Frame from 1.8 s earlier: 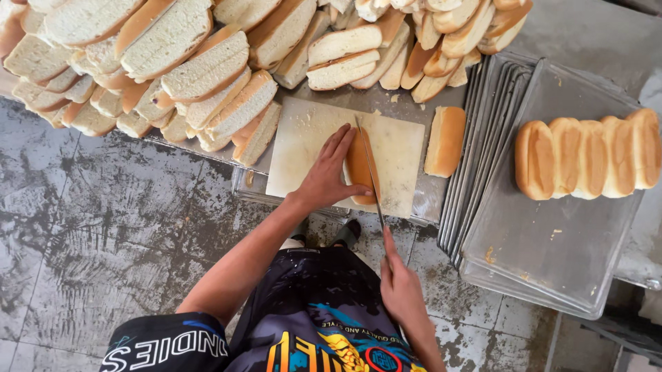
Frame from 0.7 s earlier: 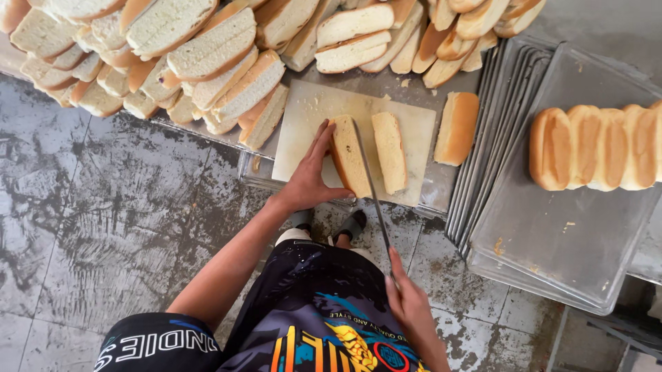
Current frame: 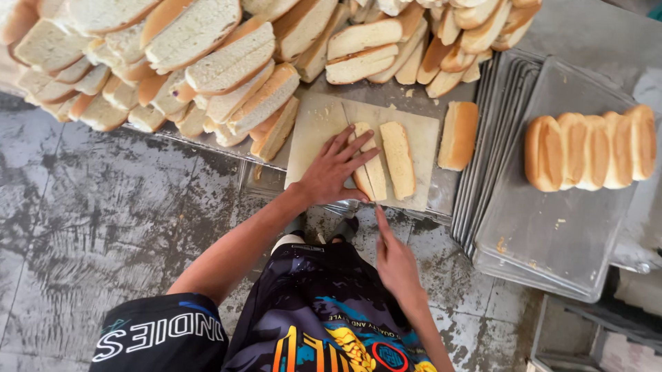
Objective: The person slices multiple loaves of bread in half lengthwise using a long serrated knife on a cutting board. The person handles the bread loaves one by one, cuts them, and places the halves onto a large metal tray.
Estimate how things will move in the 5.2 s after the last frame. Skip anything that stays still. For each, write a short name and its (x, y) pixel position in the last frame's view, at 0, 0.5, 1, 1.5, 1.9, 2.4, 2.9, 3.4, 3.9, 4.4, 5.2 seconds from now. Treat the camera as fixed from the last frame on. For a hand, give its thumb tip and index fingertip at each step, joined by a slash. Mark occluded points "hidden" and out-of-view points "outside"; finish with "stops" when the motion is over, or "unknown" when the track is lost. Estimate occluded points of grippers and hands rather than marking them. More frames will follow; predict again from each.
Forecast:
long serrated knife: (368, 182) (414, 259) (511, 219) (579, 191) (552, 153) (420, 177) (383, 128) (386, 148) (386, 162) (388, 193) (370, 171)
golden bread roll: (376, 161) (390, 164) (527, 52) outside outside hidden hidden hidden hidden hidden hidden
golden bread roll: (457, 135) (457, 135) (457, 135) (457, 135) (455, 133) (398, 150) (393, 151) (395, 153) (393, 152) (384, 154) (383, 156)
left hand: (367, 203)/(379, 147) (358, 162)/(388, 147) (507, 85)/(520, 27) (472, 50)/(473, 3) (445, 133)/(422, 108) (386, 161)/(355, 113) (391, 180)/(367, 117) (392, 179)/(366, 117) (388, 184)/(370, 116) (373, 195)/(348, 133) (374, 194)/(376, 140)
right hand: (380, 245)/(384, 212) (418, 315)/(429, 296) (471, 277)/(495, 263) (523, 257)/(556, 240) (506, 237)/(541, 214) (438, 250)/(445, 218) (398, 204)/(401, 168) (402, 218)/(405, 185) (401, 224)/(402, 192) (412, 265)/(415, 231) (392, 235)/(392, 205)

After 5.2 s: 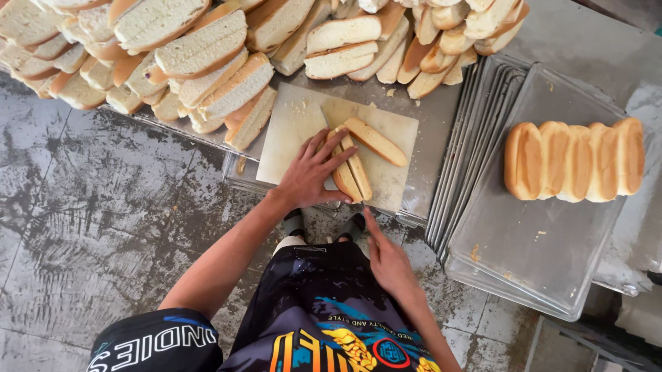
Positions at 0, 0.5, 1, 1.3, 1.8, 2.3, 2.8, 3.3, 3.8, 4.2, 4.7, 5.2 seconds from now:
long serrated knife: (353, 178) (431, 216) (556, 223) (599, 231) (634, 204) (443, 154) (386, 177) (399, 207) (362, 168) (390, 200) (391, 198) (382, 179)
golden bread roll: (355, 162) (385, 154) outside hidden hidden hidden hidden hidden hidden hidden hidden hidden
golden bread roll: (522, 161) (522, 161) (522, 161) (505, 156) (517, 129) (280, 157) (282, 159) (282, 159) (282, 159) (284, 156) (324, 158) (318, 161)
golden bread roll: (551, 160) (551, 160) (551, 160) (537, 153) (554, 129) (311, 150) (310, 151) (310, 151) (310, 151) (321, 164) (355, 157) (355, 157)
golden bread roll: (576, 163) (576, 163) (576, 163) (564, 152) (597, 129) (343, 149) (343, 153) (343, 153) (343, 153) (345, 158) (381, 156) (381, 156)
golden bread roll: (602, 162) (602, 162) (602, 162) (592, 151) (621, 130) (372, 148) (374, 153) (374, 153) (374, 153) (397, 150) (433, 138) (433, 138)
golden bread roll: (629, 156) (629, 156) (629, 156) (619, 145) (653, 125) (404, 150) (405, 157) (405, 157) (405, 157) (427, 154) (456, 150) (456, 150)
left hand: (353, 201)/(356, 147) (358, 165)/(373, 139) (493, 3)/outside (528, 141)/(522, 94) (481, 145)/(506, 110) (347, 213)/(346, 168) (375, 193)/(364, 140) (362, 196)/(351, 133) (355, 194)/(342, 135) (319, 209)/(319, 136) (359, 188)/(346, 133) (357, 190)/(345, 135)
right hand: (371, 244)/(372, 213) (436, 288)/(447, 268) (494, 286)/(529, 271) (512, 285)/(554, 276) (525, 270)/(573, 259) (420, 248)/(441, 217) (385, 230)/(395, 197) (392, 281)/(405, 252) (367, 234)/(375, 201) (393, 263)/(403, 233) (399, 271)/(407, 238) (395, 246)/(399, 215)

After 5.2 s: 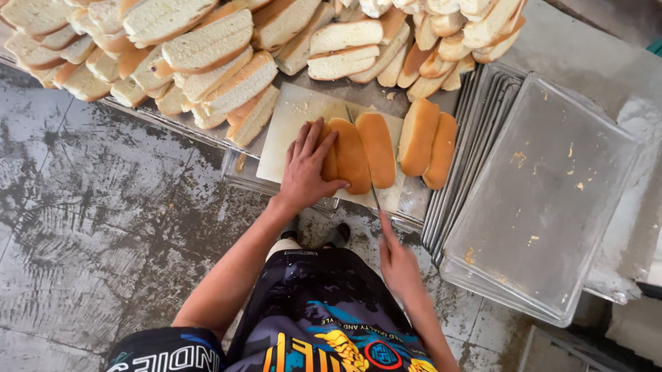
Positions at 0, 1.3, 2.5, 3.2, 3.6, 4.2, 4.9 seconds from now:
long serrated knife: (370, 178) (366, 191) (342, 175) (336, 174) (348, 196) (337, 190) (374, 208)
golden bread roll: (305, 157) (323, 155) (318, 155) (319, 155) (313, 155) (315, 155) (311, 161)
left hand: (345, 188)/(334, 133) (330, 177)/(323, 135) (335, 188)/(311, 125) (332, 188)/(314, 119) (320, 194)/(291, 126) (330, 195)/(308, 131) (295, 162)/(318, 136)
right hand: (381, 245)/(386, 214) (376, 256)/(381, 225) (355, 242)/(357, 207) (355, 243)/(357, 209) (365, 271)/(370, 237) (358, 255)/(358, 219) (396, 239)/(401, 213)

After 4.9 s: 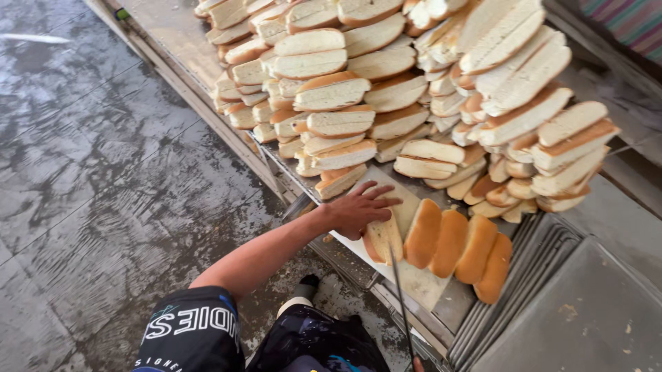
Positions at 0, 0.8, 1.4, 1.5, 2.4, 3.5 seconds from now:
long serrated knife: (401, 305) (501, 244) (504, 272) (498, 270) (409, 242) (402, 256)
golden bread roll: (382, 236) outside hidden hidden hidden hidden
golden bread roll: (422, 234) (422, 234) (422, 234) (422, 234) (407, 231) (402, 232)
left hand: (360, 231)/(389, 219) outside (437, 192)/(428, 169) (434, 204)/(417, 182) (398, 258)/(398, 202) (396, 265)/(393, 204)
right hand: (413, 346)/(426, 322) (456, 263)/(474, 249) (447, 329)/(473, 314) (441, 339)/(471, 323) (404, 308)/(416, 278) (400, 324)/(409, 293)

